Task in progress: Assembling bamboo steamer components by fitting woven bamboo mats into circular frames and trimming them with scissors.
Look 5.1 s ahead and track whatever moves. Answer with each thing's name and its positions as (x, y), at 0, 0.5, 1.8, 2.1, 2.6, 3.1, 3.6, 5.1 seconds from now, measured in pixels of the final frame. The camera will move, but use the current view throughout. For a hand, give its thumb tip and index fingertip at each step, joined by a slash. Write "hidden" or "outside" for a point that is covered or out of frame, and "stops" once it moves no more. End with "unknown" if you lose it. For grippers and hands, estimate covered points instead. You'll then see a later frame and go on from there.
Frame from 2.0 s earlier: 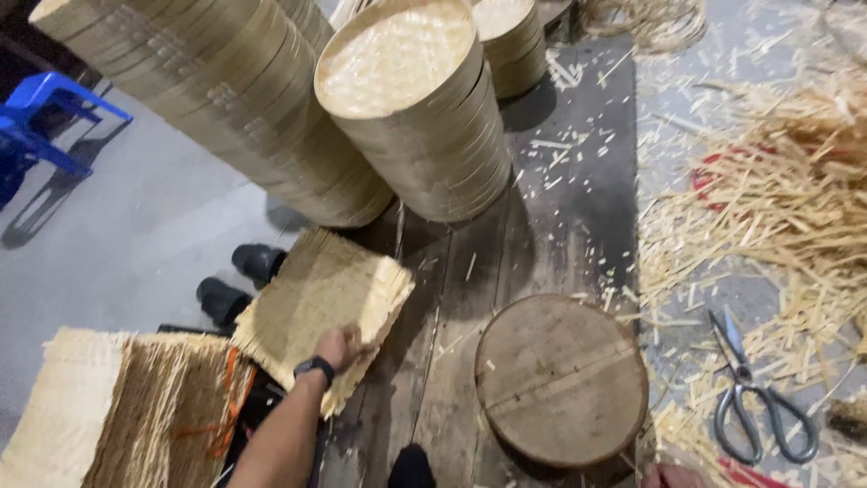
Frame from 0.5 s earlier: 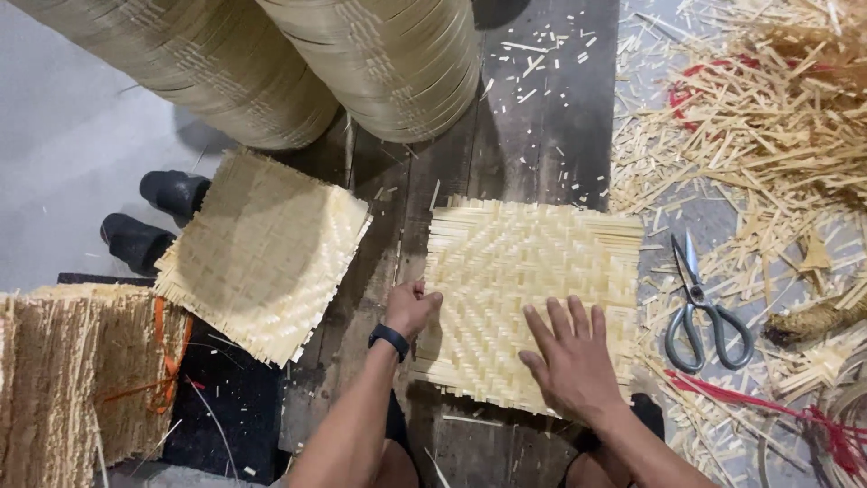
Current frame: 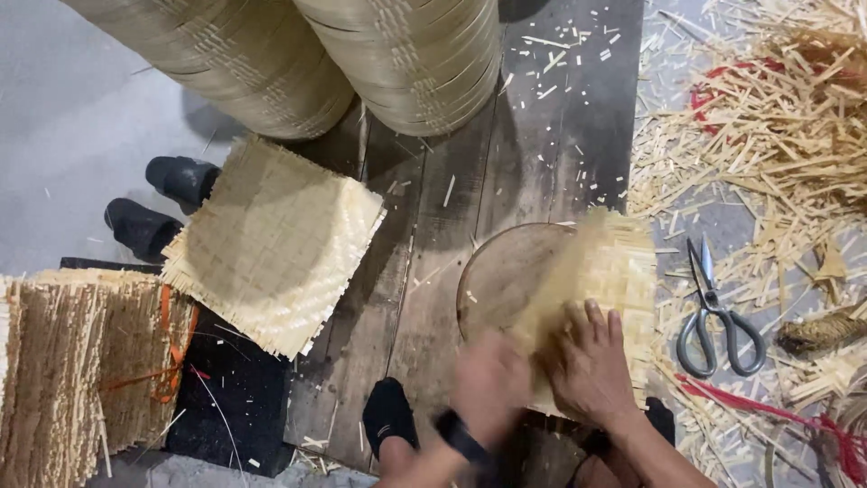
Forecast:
woven bamboo mat: (589, 298) (540, 300) (525, 294) (541, 306) (532, 312) stops
thin bamboo hoop: hidden hidden outside outside (702, 348) (644, 421) (586, 275) (544, 278)
left hand: (511, 356)/(505, 355) (504, 327)/(492, 274) (526, 361)/(514, 275) (525, 325)/(495, 264) (636, 258)/(663, 271) (530, 256)/(525, 350) (445, 236)/(476, 247) (437, 249)/(439, 250)
right hand: (540, 356)/(545, 309) (540, 347)/(543, 308) outside outside (773, 414)/(830, 334) (546, 340)/(594, 320) (741, 210)/(734, 170) (660, 286)/(664, 277)

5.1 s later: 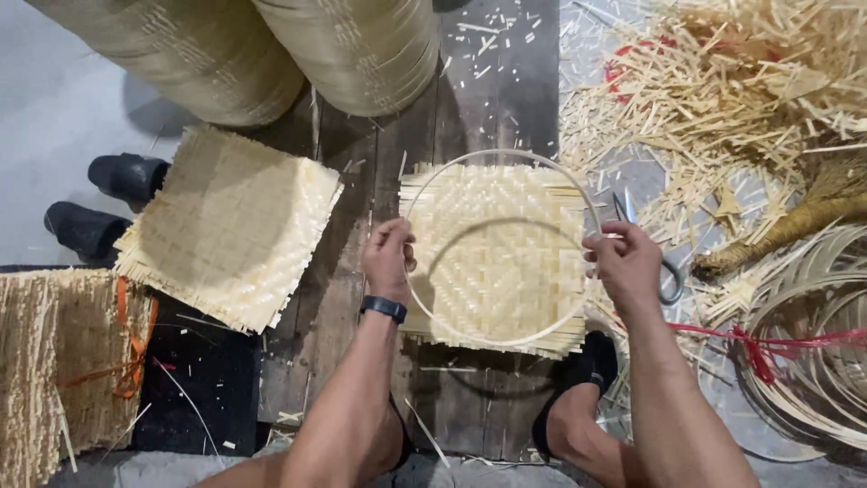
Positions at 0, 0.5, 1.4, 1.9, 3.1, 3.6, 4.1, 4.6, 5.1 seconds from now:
woven bamboo mat: (493, 258) (493, 258) (493, 258) (513, 241) (497, 275) (450, 276) (481, 271) (542, 212) (445, 222)
thin bamboo hoop: (500, 248) (498, 261) (499, 262) (513, 272) (492, 285) (449, 278) (481, 274) (497, 278) (494, 286)
large metal scissors: (648, 251) (648, 251) (648, 251) (648, 251) (648, 251) (648, 251) (648, 251) (648, 251) (623, 266)
left hand: (401, 222)/(403, 224) (415, 257)/(409, 247) (419, 259)/(414, 255) (499, 189)/(502, 186) (461, 194)/(451, 212) (379, 239)/(366, 240) (402, 245)/(402, 261) (386, 222)/(418, 239) (536, 251)/(469, 227)
right hand: (596, 233)/(599, 227) (579, 253)/(586, 243) (580, 254)/(588, 250) (466, 338)/(464, 296) (565, 205)/(557, 224) (601, 207)/(612, 219) (568, 273)/(561, 280) (621, 253)/(580, 261) (625, 308)/(649, 294)

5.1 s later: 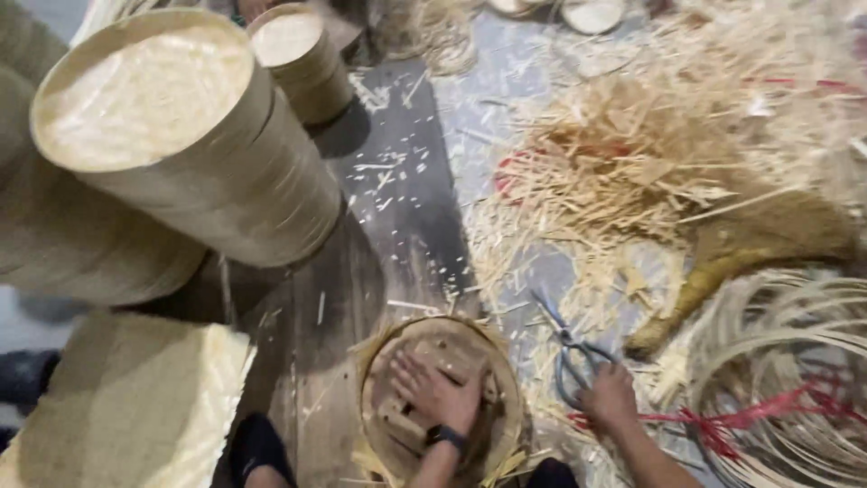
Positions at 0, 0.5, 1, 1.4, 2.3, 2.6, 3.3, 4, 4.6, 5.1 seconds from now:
woven bamboo mat: (379, 346) (429, 313) (450, 315) (472, 324) (419, 317) (421, 312) (442, 322) (411, 318) (424, 319) (357, 353)
large metal scissors: (569, 344) (558, 383) (538, 349) (531, 358) (544, 353) (512, 337) (509, 342) (525, 344) (496, 341) (482, 333)
left hand: (471, 362)/(400, 349) (495, 398)/(447, 345) (494, 421)/(469, 356) (484, 442)/(481, 373) (483, 426)/(453, 379) (499, 401)/(439, 367) (485, 448)/(451, 378) (449, 426)/(430, 375) (483, 421)/(440, 351) (471, 446)/(456, 364)
right hand: (581, 389)/(600, 369) (557, 400)/(575, 386) (544, 365)/(558, 347) (540, 377)/(560, 357) (560, 367)/(572, 358) (535, 361)/(547, 351) (521, 349)/(535, 337) (534, 364)/(549, 353) (512, 350)/(528, 334) (501, 349)/(520, 339)

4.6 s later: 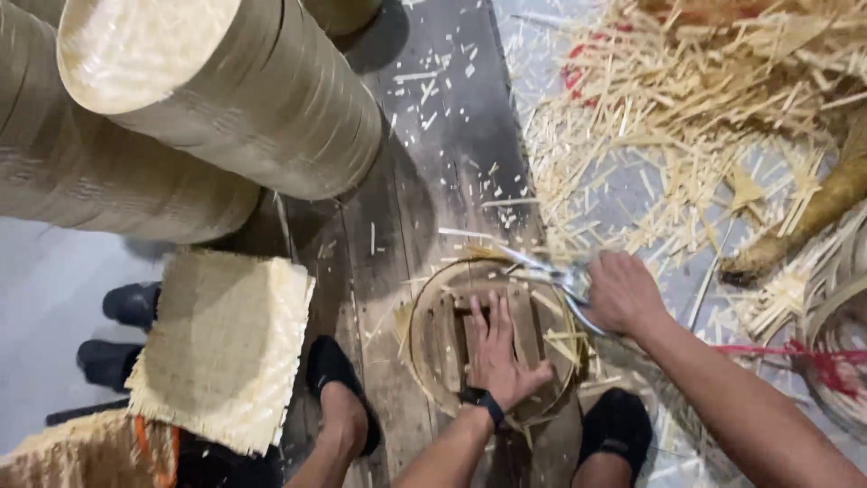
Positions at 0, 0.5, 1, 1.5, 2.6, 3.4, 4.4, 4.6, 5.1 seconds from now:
round wooden mold: (493, 339) (491, 339) (489, 340) (484, 339) (495, 348) (486, 352) (489, 364) (489, 364) (477, 363)
woven bamboo mat: (481, 253) (411, 289) (443, 264) (471, 251) hidden hidden hidden hidden hidden
thin bamboo hoop: (493, 342) (491, 342) (489, 342) (484, 341) (495, 351) (486, 355) (486, 370) (481, 360) (480, 363)
large metal scissors: (564, 278) (547, 268) (565, 276) (566, 280) (578, 292) (597, 280) (646, 260) stops
left hand: (544, 364)/(496, 290) (531, 388)/(515, 305) (498, 407)/(525, 338) (539, 366)/(497, 314) (508, 424)/(520, 354) (475, 417)/(510, 371) (516, 278)/(501, 283) (516, 277)/(502, 277) (419, 306)/(413, 307)
right hand: (582, 288)/(604, 270) (570, 287)/(592, 275) (592, 289)/(612, 288) (588, 295)/(609, 287) (588, 312)/(618, 291) (608, 300)/(631, 289) (557, 347)/(564, 352) (556, 343)/(564, 352) (569, 356)/(567, 368)

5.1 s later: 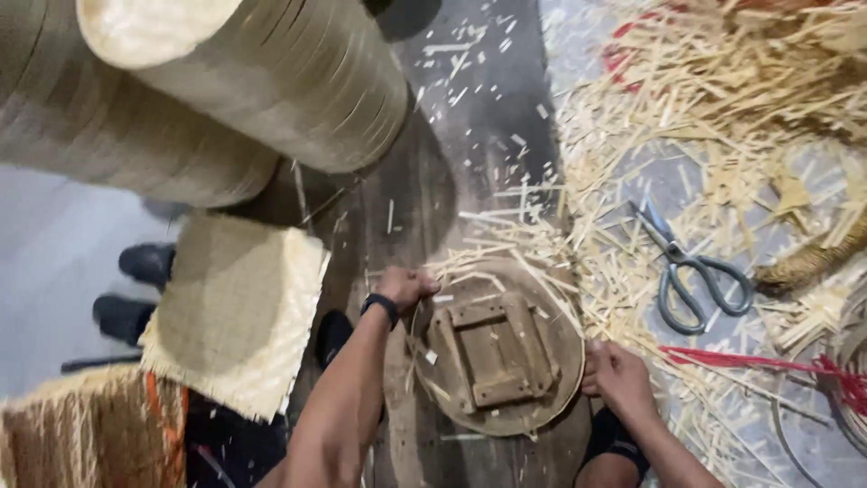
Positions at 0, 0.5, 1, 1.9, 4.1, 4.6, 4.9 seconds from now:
round wooden mold: (496, 347) (506, 343) (512, 298) (648, 371) (527, 282) stops
woven bamboo mat: hidden hidden hidden (512, 249) outside outside outside
woven bamboo mat: (234, 314) (234, 314) (234, 314) (234, 314) (234, 314) (236, 277) (211, 280)
thin bamboo hoop: (496, 347) (508, 341) (513, 295) (511, 246) outside outside outside
left hand: (438, 286)/(430, 286) (433, 348)/(434, 361) (474, 366)/(470, 371) (432, 246)/(431, 234) (238, 50)/(250, 19) (337, 308)/(285, 269) (281, 286)/(277, 297)
right hand: (588, 347)/(584, 359) (585, 368)/(589, 369) (591, 339)/(595, 345) (681, 325)/(627, 304) unknown

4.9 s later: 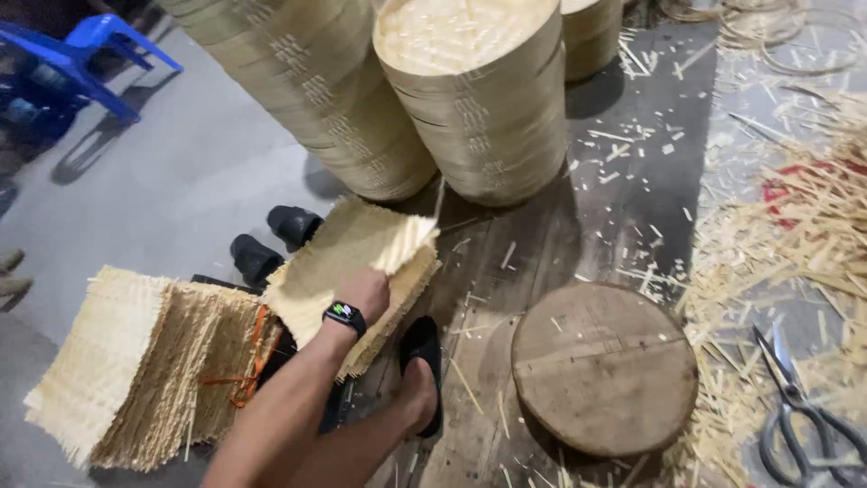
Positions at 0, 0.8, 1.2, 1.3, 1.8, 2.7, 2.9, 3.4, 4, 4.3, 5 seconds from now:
woven bamboo mat: (352, 260) (594, 388) (604, 379) (654, 373) (602, 371) (582, 356) (582, 360) (611, 364) stops
thin bamboo hoop: hidden hidden hidden hidden hidden outside hidden (761, 369) (642, 374) (621, 350) (609, 360)
left hand: (383, 286)/(375, 294) (503, 353)/(491, 351) (516, 357)/(510, 357) (559, 414)/(559, 415) (516, 349)/(504, 336) (573, 434)/(579, 352) (580, 440)/(581, 346) (582, 271)/(603, 266) (514, 290)/(516, 313) (511, 304)/(515, 305) (517, 327)/(510, 325)

